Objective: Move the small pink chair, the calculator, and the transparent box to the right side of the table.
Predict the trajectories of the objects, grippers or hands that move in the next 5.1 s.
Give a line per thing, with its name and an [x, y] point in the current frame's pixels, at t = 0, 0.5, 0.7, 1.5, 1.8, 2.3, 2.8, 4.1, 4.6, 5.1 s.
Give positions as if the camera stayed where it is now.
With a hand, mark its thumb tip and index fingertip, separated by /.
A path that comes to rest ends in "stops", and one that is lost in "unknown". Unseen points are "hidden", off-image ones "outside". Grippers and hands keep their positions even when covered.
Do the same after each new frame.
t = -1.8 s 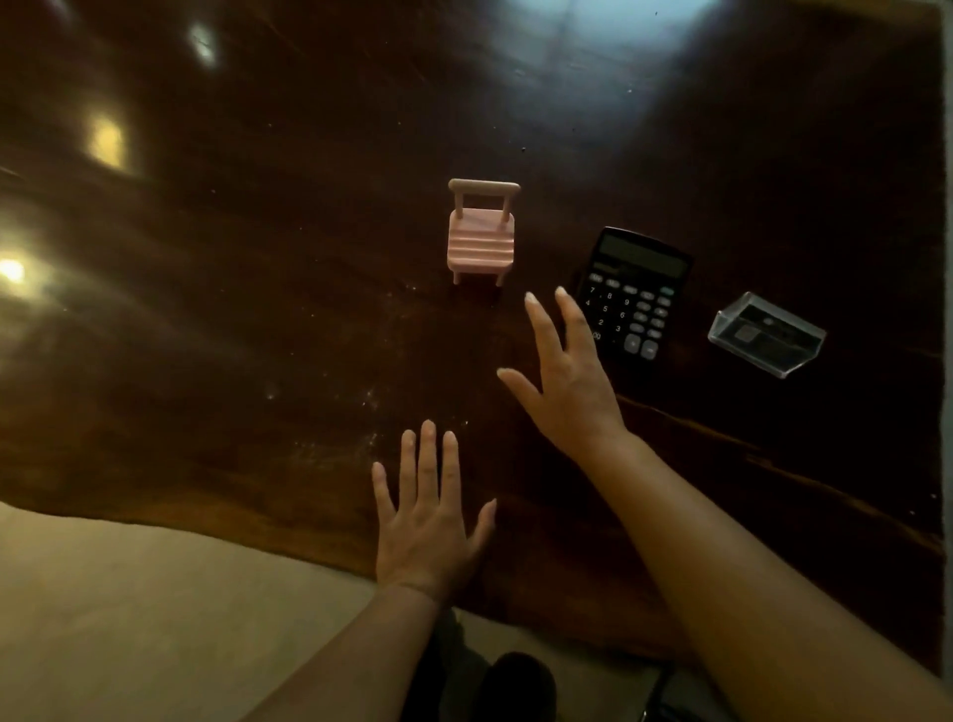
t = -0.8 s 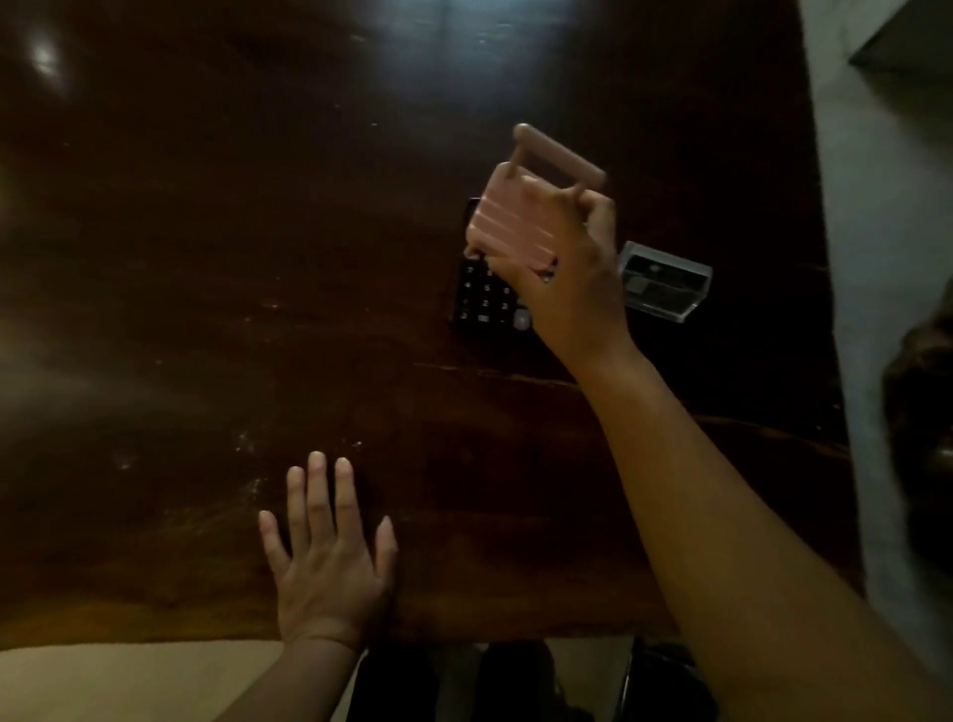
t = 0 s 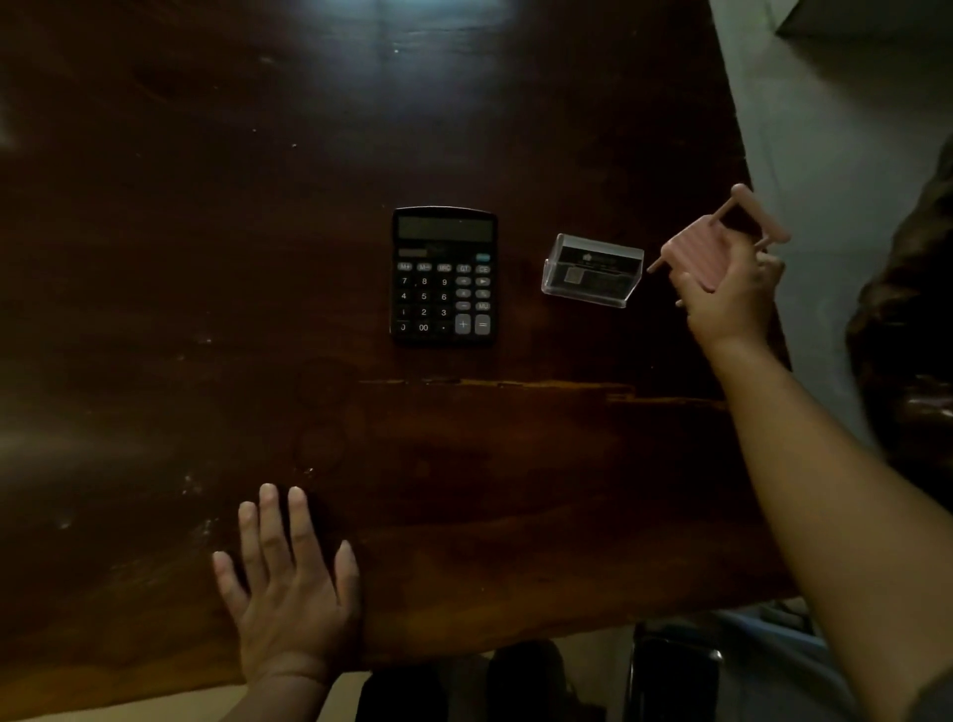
black calculator: [444, 275] [444, 275] [444, 275] [440, 309] [541, 389] [727, 366] [717, 363] stops
transparent box: [593, 271] [593, 271] [593, 271] [593, 271] [593, 271] [593, 271] [593, 271] [613, 399] [730, 456] [733, 462]
right hand: [679, 272]/[726, 223] [588, 343]/[640, 287] [481, 338]/[524, 273] [473, 258]/[463, 257] [585, 342]/[573, 335] [785, 365]/[787, 355] [775, 341]/[790, 320] [596, 411]/[615, 346] [719, 468]/[748, 413] [713, 479]/[757, 422]

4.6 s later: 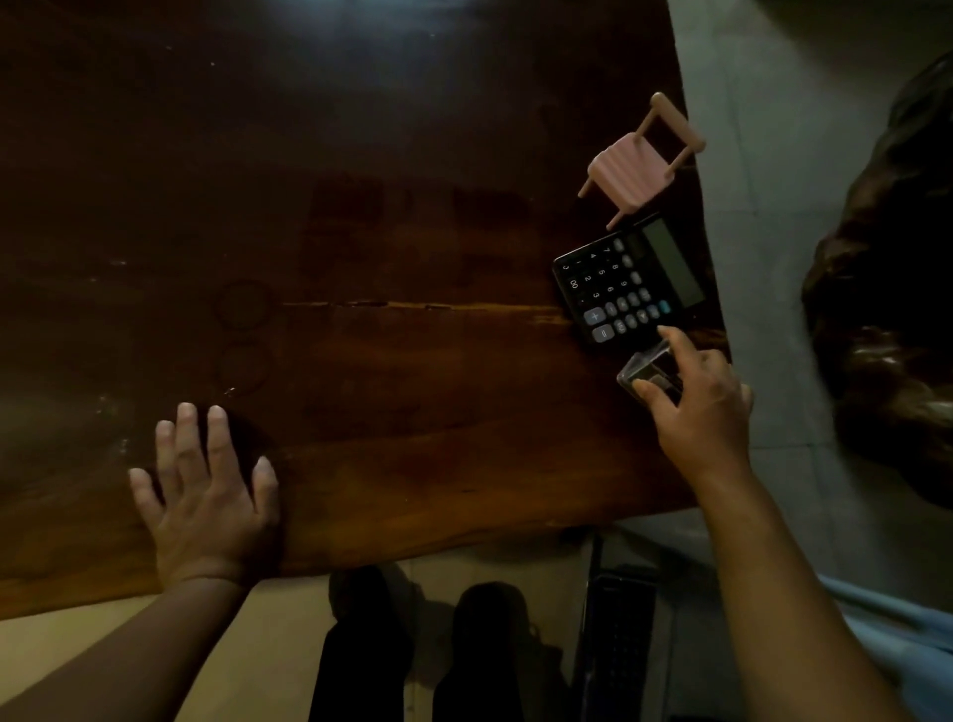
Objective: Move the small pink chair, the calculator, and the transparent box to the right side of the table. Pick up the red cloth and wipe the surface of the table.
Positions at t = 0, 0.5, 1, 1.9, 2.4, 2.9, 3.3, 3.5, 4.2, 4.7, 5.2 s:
transparent box: [658, 378] [662, 386] [685, 393] stops
right hand: [641, 384]/[668, 328] [636, 395]/[676, 337] [475, 449]/[490, 384] outside/[147, 144] [54, 552]/[185, 215] [647, 700]/[822, 464] outside outside outside outside outside

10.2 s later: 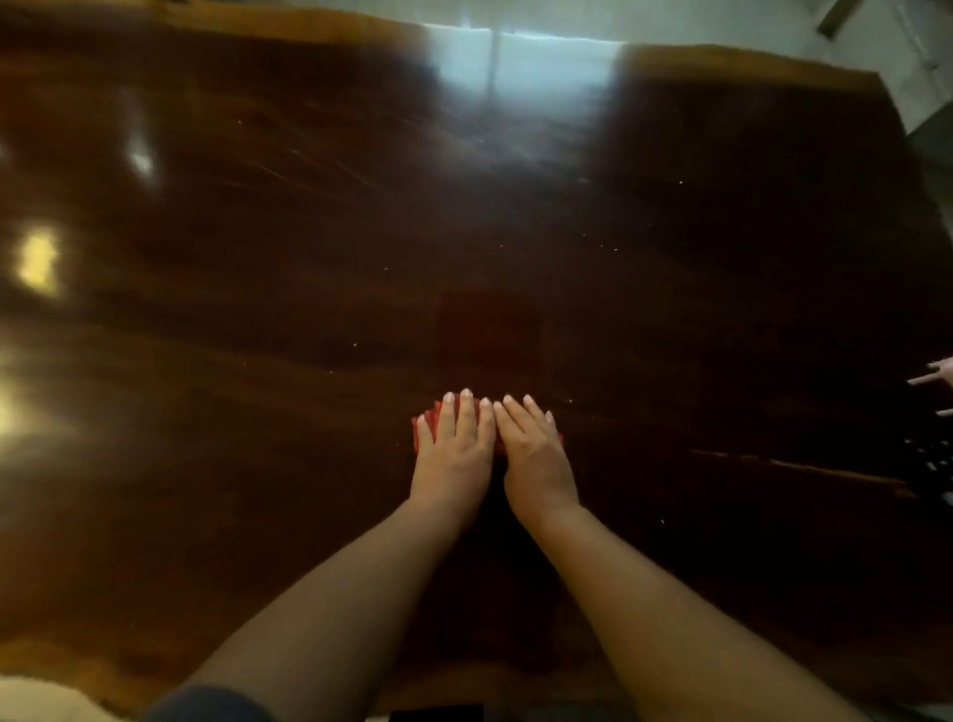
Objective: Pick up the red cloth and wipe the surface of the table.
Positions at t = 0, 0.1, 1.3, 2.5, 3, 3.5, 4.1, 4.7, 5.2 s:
red cloth: [485, 429] [494, 380] [590, 461] [646, 422] [672, 264] [715, 319] [806, 664] [809, 522] [815, 315]
left hand: [482, 456]/[485, 396] [493, 413]/[495, 354] [562, 490]/[577, 424] [609, 459]/[621, 400] [642, 312]/[652, 267] [670, 358]/[686, 307] [754, 689]/[757, 602] [740, 554]/[759, 487] [756, 360]/[770, 309]
right hand: [512, 443]/[498, 395] [521, 401]/[506, 355] [615, 486]/[590, 419] [643, 454]/[636, 397] [672, 309]/[666, 265] [696, 359]/[698, 309] [766, 675]/[759, 599] [773, 545]/[768, 483] [784, 354]/[780, 313]

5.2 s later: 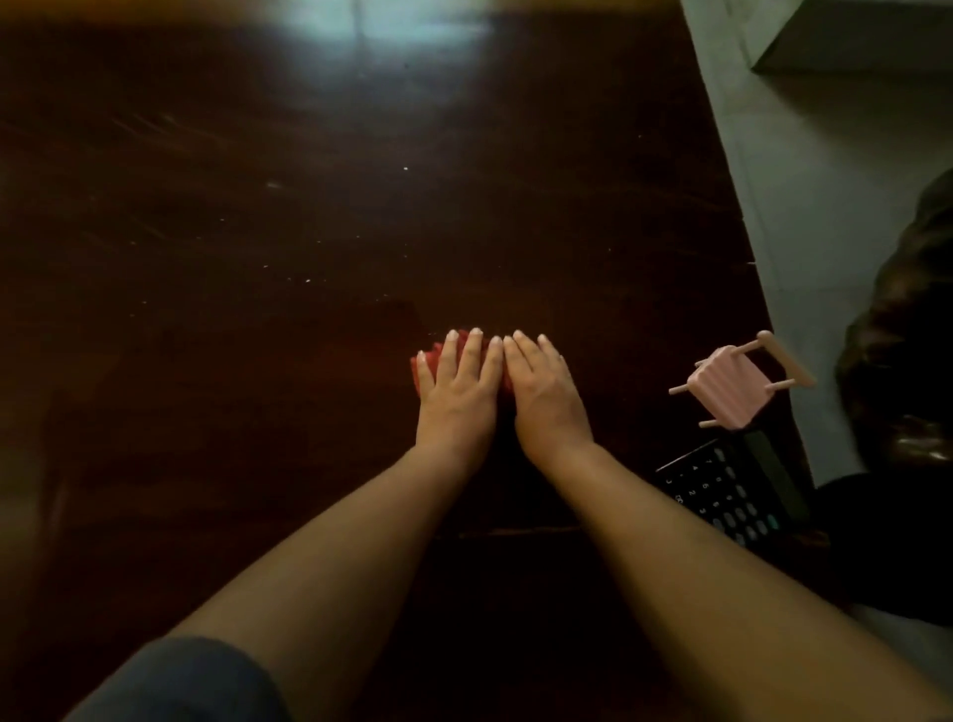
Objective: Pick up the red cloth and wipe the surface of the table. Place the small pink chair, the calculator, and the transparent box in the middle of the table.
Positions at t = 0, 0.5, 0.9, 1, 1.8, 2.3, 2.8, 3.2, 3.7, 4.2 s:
red cloth: [484, 366] [506, 336] [561, 515] [573, 570] outside outside outside outside stops
left hand: [491, 395]/[494, 333] [510, 365]/[519, 303] [567, 543]/[579, 480] [577, 602]/[588, 539] outside outside outside outside outside outside/[450, 658]
right hand: [518, 384]/[511, 333] [545, 353]/[536, 301] [596, 533]/[592, 472] [602, 591]/[602, 526] outside outside outside outside outside [690, 633]/[710, 566]

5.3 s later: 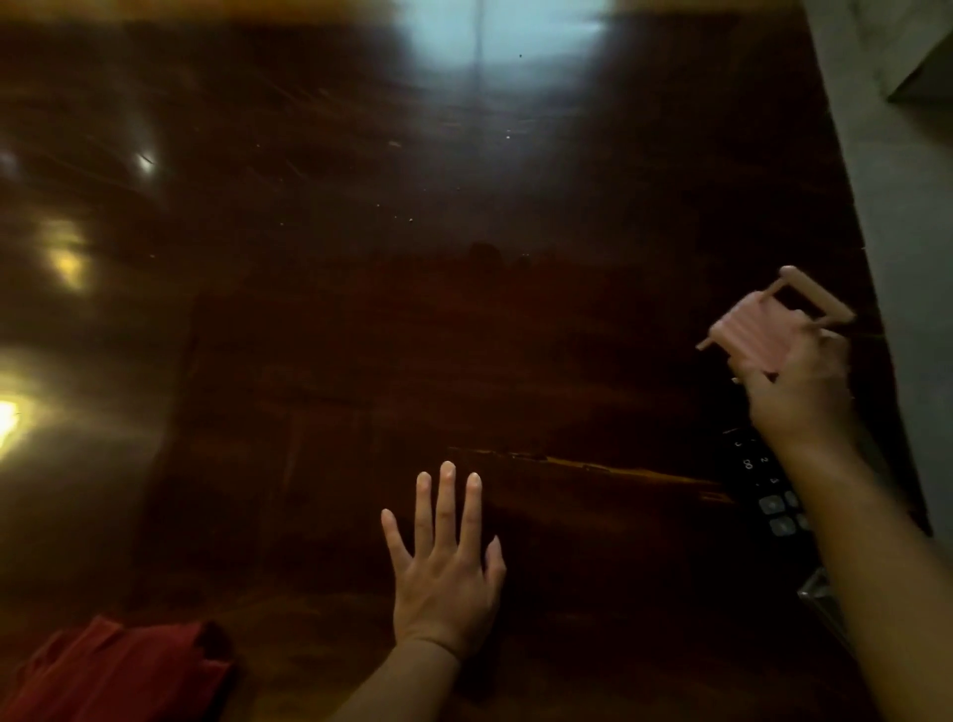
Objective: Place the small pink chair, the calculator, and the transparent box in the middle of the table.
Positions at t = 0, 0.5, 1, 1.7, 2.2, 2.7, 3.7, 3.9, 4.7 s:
small pink chair: [764, 327] [352, 304] [331, 329] stops
black calculator: [774, 491] [774, 491] [774, 491] [797, 470] [589, 363] [508, 331] stops
transparent box: [826, 603] [826, 603] [826, 603] [826, 603] [826, 603] [838, 607] [863, 615] [849, 582] [649, 330]
right hand: [734, 363]/[788, 313] [365, 343]/[374, 273] [436, 383]/[432, 317] [828, 431]/[878, 421] [594, 298]/[602, 295] [504, 274]/[512, 265] [855, 645]/[896, 601] [848, 606]/[874, 563] [653, 343]/[645, 299]

